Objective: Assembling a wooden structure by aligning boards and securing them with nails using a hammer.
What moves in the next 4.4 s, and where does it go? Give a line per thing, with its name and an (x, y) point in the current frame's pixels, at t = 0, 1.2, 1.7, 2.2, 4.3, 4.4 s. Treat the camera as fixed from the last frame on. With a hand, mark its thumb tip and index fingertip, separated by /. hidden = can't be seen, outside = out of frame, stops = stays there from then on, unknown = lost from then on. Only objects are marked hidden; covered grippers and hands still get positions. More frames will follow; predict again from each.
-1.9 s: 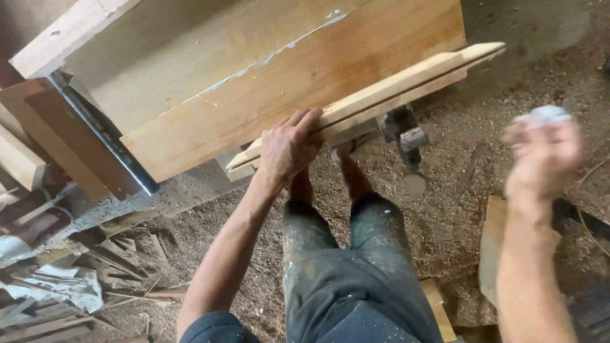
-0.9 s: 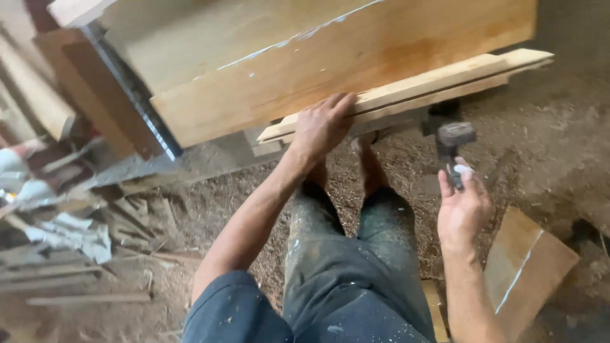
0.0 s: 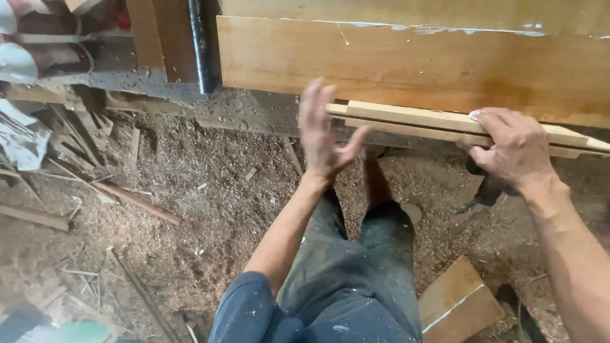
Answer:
grooved wooden strip: (462, 128) (461, 140) (444, 153) (485, 138) stops
right hand: (457, 142)/(476, 122) (470, 145)/(474, 118) (467, 151)/(472, 123) (565, 209)/(577, 208) (465, 195)/(469, 201) (463, 193)/(468, 199)

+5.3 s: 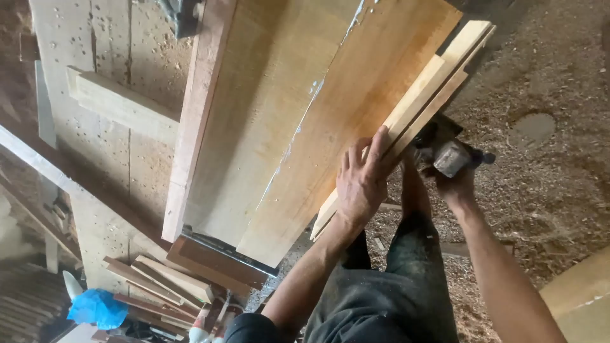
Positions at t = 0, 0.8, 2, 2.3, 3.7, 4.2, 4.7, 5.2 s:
grooved wooden strip: (405, 124) (401, 129) (398, 136) stops
metal clamp screw with handle: (454, 158) (456, 163) (466, 151) (461, 157) (463, 156) (463, 156) (487, 136) (465, 153)
glued wooden panel: (295, 100) (295, 100) (295, 100) (295, 100) (287, 137) (283, 141) stops
left hand: (381, 165)/(382, 130) (374, 176)/(381, 139) (314, 17)/outside (320, 13)/outside (238, 254)/(230, 252) (314, 194)/(287, 190) (314, 257)/(305, 253) (257, 266)/(248, 273)
right hand: (432, 153)/(432, 151) (451, 193)/(463, 192) (457, 131)/(453, 138) (463, 117)/(459, 121) outside (537, 98)/(533, 89) (541, 114)/(530, 116) (515, 190)/(521, 182)

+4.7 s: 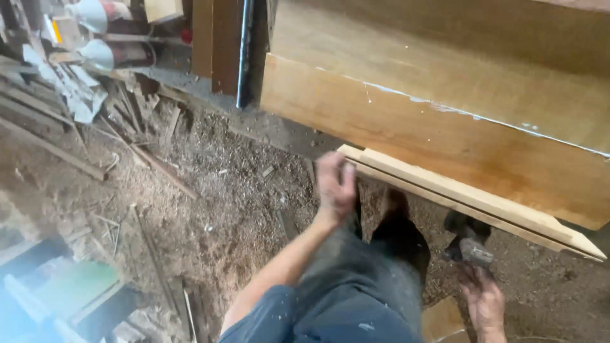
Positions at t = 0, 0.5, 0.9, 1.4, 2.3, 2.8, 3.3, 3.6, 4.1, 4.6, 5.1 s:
metal pipe: (244, 48) (252, 28) (245, 105) (330, 241) (398, 305) (404, 306) (391, 293) (419, 311) (440, 320) (408, 292) (389, 253)
metal clamp screw with handle: (471, 252) (473, 250) (473, 250) (473, 250) (476, 253) (473, 250) (485, 251) (469, 246) (464, 242) (498, 270) (466, 245)
left hand: (348, 167)/(344, 155) (247, 77)/(237, 69) (239, 154)/(230, 148) (286, 249)/(289, 242) (426, 311)/(424, 287) (421, 318)/(423, 295) (392, 311)/(397, 292) (429, 327)/(437, 311) outside/(461, 330) (372, 329)/(372, 312) (356, 273)/(349, 256)
right hand: (480, 270)/(473, 263) (415, 271)/(417, 270) (383, 258)/(389, 253) (418, 291)/(421, 269) (503, 245)/(490, 240) (500, 247)/(493, 243) (500, 243)/(490, 240) (482, 237)/(473, 233) (469, 235)/(468, 232) (467, 234)/(463, 233) (446, 225)/(455, 230)

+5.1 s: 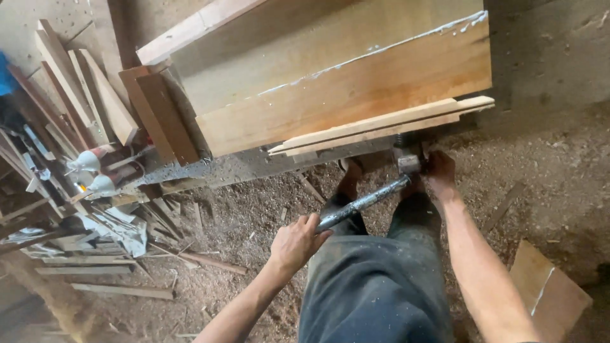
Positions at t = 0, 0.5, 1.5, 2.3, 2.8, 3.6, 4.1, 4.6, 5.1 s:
metal pipe: (355, 207) (355, 186) (395, 226) (534, 172) (499, 194) (405, 252) (358, 240) (321, 227) (277, 234)
metal clamp screw with handle: (410, 164) (418, 167) (376, 168) (402, 165) (377, 176) (314, 203) (315, 180) (306, 169) (274, 195)
left hand: (326, 234)/(314, 223) (321, 190)/(321, 186) (342, 227)/(338, 203) (390, 194)/(375, 178) (422, 167)/(423, 131) (394, 163)/(417, 132) (323, 150)/(333, 112) (315, 133)/(316, 120) (326, 128)/(323, 124)
right hand: (419, 164)/(428, 163) (432, 160)/(438, 166) (377, 229)/(381, 220) (598, 150)/(575, 161) unknown

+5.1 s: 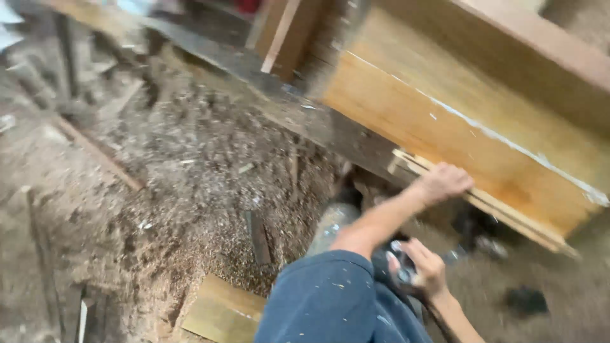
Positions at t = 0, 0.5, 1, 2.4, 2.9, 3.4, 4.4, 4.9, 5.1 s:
metal pipe: (429, 267) (401, 168) (322, 64) hidden hidden hidden hidden hidden hidden
claw hammer: hidden hidden hidden outside outside (581, 175) outside outside outside
metal clamp screw with handle: (484, 246) hidden hidden (503, 242) stops
left hand: (463, 184)/(470, 182) (375, 214)/(371, 198) (319, 74)/(306, 70) (496, 136)/(480, 116) unknown
right hand: (393, 259)/(394, 252) (381, 140)/(384, 129) (418, 200)/(416, 195) outside outside outside outside outside outside

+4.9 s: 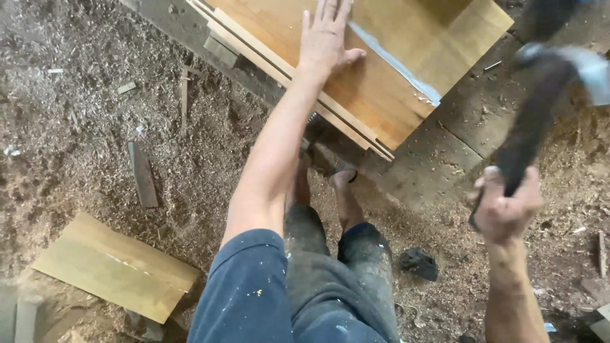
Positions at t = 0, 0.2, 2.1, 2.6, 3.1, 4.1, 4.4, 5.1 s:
claw hammer: (529, 124) (591, 119) (470, 133) stops
short wooden plank: outside outside outside outside outside (428, 129) (527, 226) (507, 283)
left hand: (367, 54)/outside (367, 55)/outside (217, 217)/(216, 216) outside outside (324, 185)/(368, 122) (453, 280)/(488, 206) (424, 129)/(453, 82)
right hand: (496, 172)/(502, 161) (568, 100)/(558, 89) unknown

